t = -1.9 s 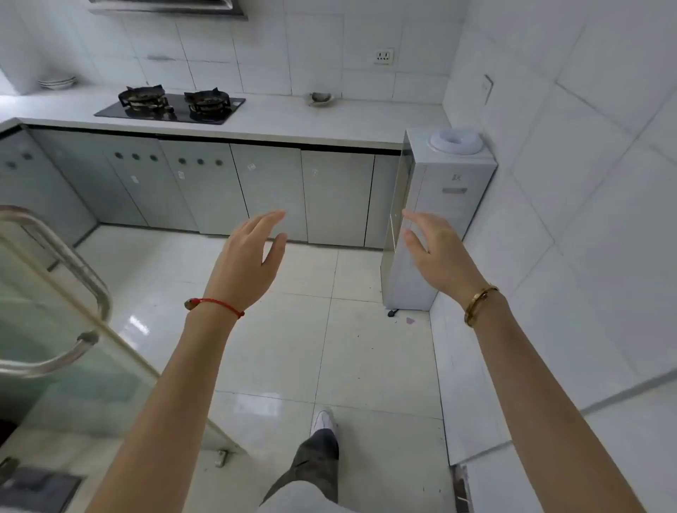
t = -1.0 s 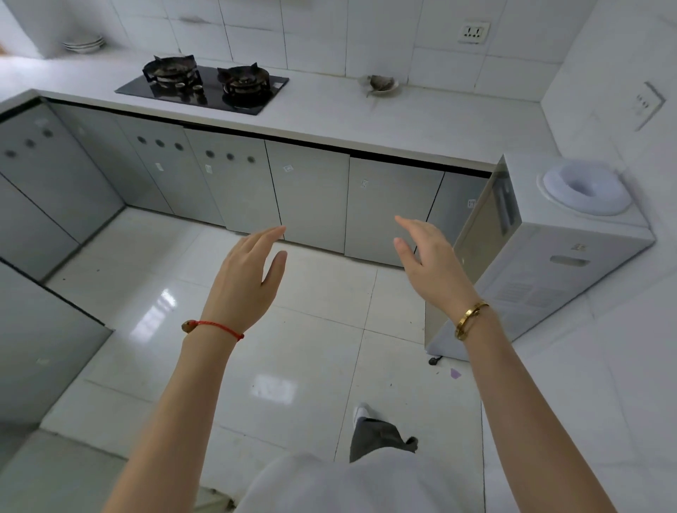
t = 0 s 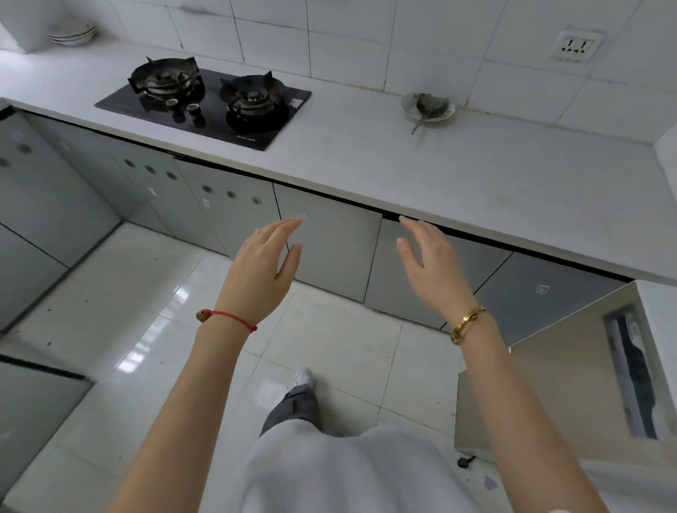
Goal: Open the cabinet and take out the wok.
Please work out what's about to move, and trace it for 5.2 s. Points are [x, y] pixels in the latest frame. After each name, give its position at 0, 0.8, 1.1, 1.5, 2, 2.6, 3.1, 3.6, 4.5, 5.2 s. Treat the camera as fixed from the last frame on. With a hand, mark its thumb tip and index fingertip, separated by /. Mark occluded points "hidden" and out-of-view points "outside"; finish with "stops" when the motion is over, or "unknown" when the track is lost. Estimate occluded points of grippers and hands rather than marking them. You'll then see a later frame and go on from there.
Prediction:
grey cabinet door with black trim: [428, 271] [428, 271] [428, 271] [428, 271] [428, 271] [430, 272] [426, 279] [425, 299] [472, 335] [494, 343]
left hand: [297, 246]/[297, 221] [338, 139]/[349, 127] [345, 162]/[356, 153] [347, 216]/[355, 208] [361, 240]/[368, 229] [374, 241]/[379, 228] [373, 255]/[376, 239] [380, 291]/[382, 287] [456, 379]/[462, 369] [478, 394]/[501, 381]
right hand: [401, 239]/[402, 218] [394, 164]/[402, 158] [394, 182]/[401, 181] [389, 220]/[393, 217] [387, 229]/[390, 226] [389, 216]/[382, 220] [383, 225]/[379, 230] [390, 265]/[386, 281] [478, 363]/[488, 362] [528, 386]/[543, 379]

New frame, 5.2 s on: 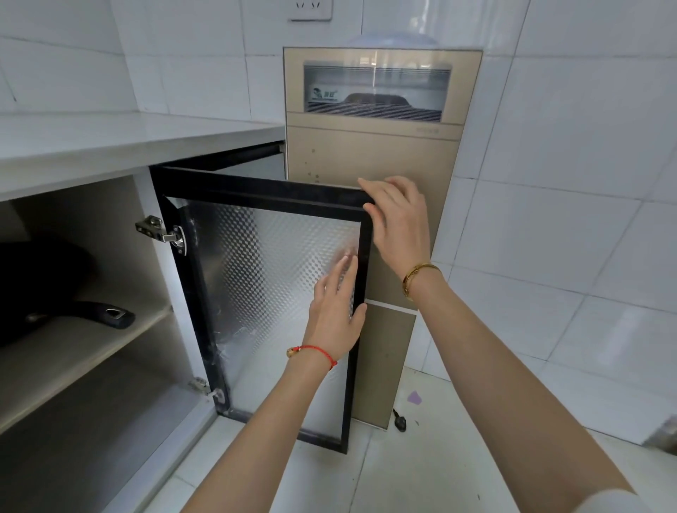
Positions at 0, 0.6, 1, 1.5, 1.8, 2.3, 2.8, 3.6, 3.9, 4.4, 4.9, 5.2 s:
black wok: [23, 286] [23, 286] [23, 286] [23, 286] [23, 286] [23, 286] outside outside outside outside [19, 280] [39, 277]
left hand: [362, 302]/[353, 254] [359, 305]/[351, 257] [344, 312]/[341, 268] [225, 343]/[217, 295] [90, 384]/[74, 336] [38, 355]/[18, 334] [46, 311]/[56, 319] [49, 312]/[58, 308] [61, 323]/[72, 320] [91, 342]/[110, 338] [128, 345]/[145, 335] [151, 362]/[173, 364]
right hand: [373, 201]/[367, 181] [373, 200]/[367, 177] [362, 207]/[363, 176] [249, 258]/[248, 225] [157, 296]/[159, 261] [78, 298]/[88, 274] [75, 318]/[94, 304] [50, 336]/[54, 336] [62, 350]/[65, 348] [86, 368]/[95, 380] [110, 362]/[131, 387] [135, 386]/[162, 423]

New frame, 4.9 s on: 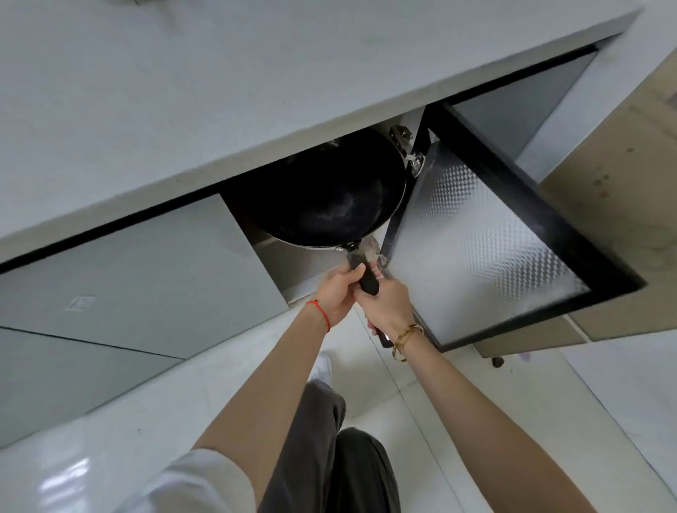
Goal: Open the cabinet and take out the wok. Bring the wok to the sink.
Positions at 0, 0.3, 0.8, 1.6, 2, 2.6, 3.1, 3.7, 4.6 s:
black wok: [322, 190] [338, 211] [360, 284] [243, 501] outside hidden hidden hidden hidden
left hand: [365, 269]/[375, 267] [379, 312]/[386, 306] [416, 442]/[419, 421] outside outside unknown
right hand: [357, 285]/[362, 305] [372, 331]/[377, 357] [401, 482]/[407, 510] outside outside unknown

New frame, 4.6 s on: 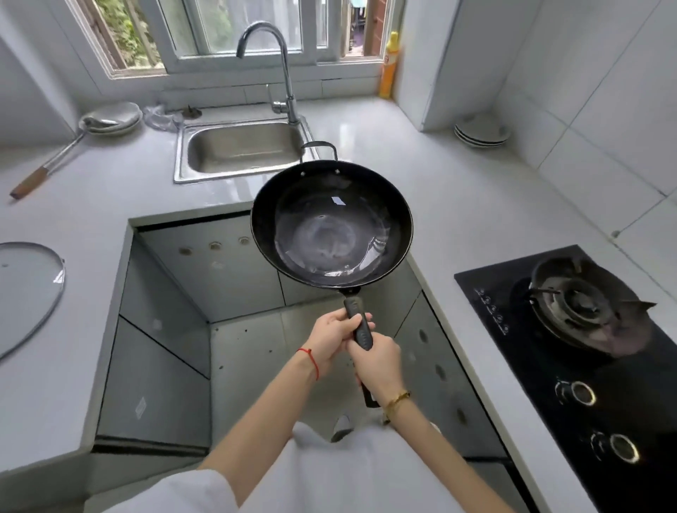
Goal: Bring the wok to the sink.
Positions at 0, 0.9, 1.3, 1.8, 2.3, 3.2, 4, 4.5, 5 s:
black wok: [331, 224] [344, 109] [350, 95] [358, 97] [359, 102] stops
left hand: [360, 321]/[368, 319] [357, 162]/[362, 164] [362, 143]/[366, 147] [372, 142]/[376, 145] [374, 146]/[377, 150] [373, 145]/[371, 149] [351, 151]/[348, 147] [369, 141]/[369, 149] [374, 142]/[370, 152]
right hand: [350, 338]/[354, 359] [350, 168]/[349, 179] [353, 144]/[353, 151] [365, 142]/[366, 148] [368, 148]/[370, 152] [368, 147]/[374, 156] [387, 146]/[391, 152] [371, 145]/[376, 151] [369, 152]/[372, 157]

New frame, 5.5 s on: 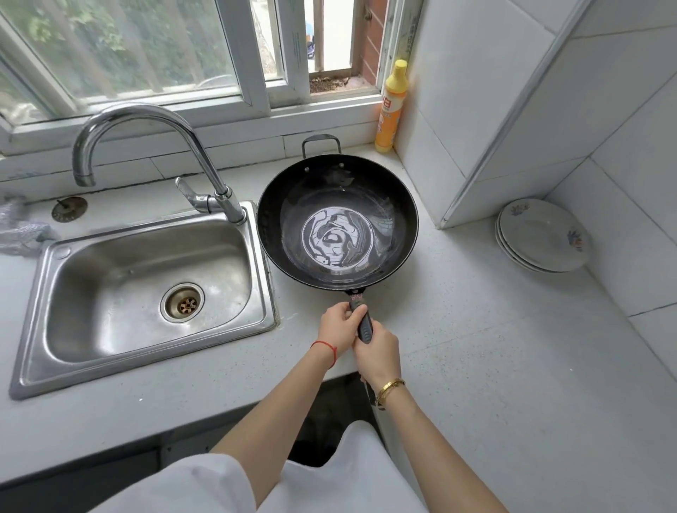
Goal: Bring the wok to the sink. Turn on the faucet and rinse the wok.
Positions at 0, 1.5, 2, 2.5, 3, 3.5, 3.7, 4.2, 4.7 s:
black wok: [337, 222] [123, 348] [90, 298] [106, 277] [106, 277] [107, 282] [113, 280] [114, 278] [117, 275]
left hand: [365, 306]/[358, 320] [171, 459]/[166, 482] [139, 389]/[140, 407] [146, 363]/[151, 374] [141, 369]/[149, 371] [146, 374]/[153, 375] stops
right hand: [354, 332]/[355, 335] [142, 510]/outside [115, 426]/[115, 435] [125, 396]/[121, 399] [120, 398]/[127, 394] [112, 406]/[129, 408] [157, 356]/[167, 375] [184, 223]/[188, 211] [178, 197]/[183, 182]

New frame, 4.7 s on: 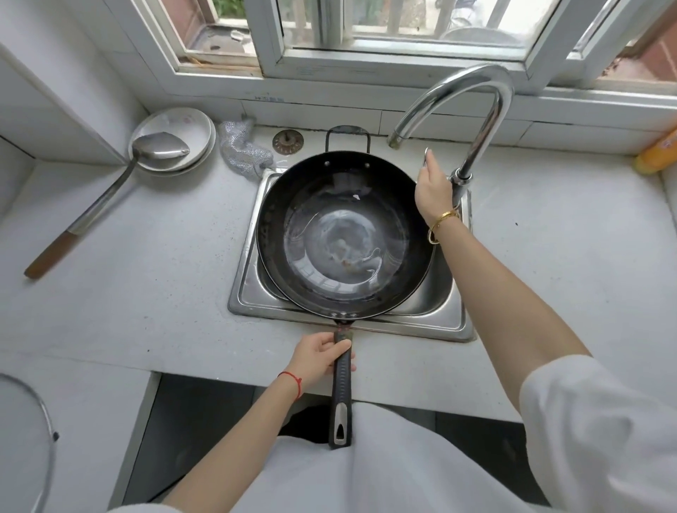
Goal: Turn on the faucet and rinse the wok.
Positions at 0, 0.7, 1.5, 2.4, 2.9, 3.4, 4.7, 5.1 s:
black wok: [346, 235] [345, 237] [340, 242] [339, 247] [327, 233] [323, 252] [336, 236] [326, 231]
chrome faucet lever: [427, 164] [418, 167] [416, 183] stops
left hand: [347, 343]/[350, 343] [347, 343]/[351, 342] [349, 342]/[353, 347] [355, 340]/[360, 353] [358, 344]/[357, 352] [351, 347]/[355, 361] [366, 336]/[372, 348] [363, 334]/[365, 350]
right hand: [425, 170]/[428, 152] [414, 178]/[418, 163] [343, 364]/[351, 379] [337, 372]/[336, 383] [337, 379]/[337, 399] [328, 381]/[329, 391] [340, 371]/[343, 382] [338, 373]/[340, 386]

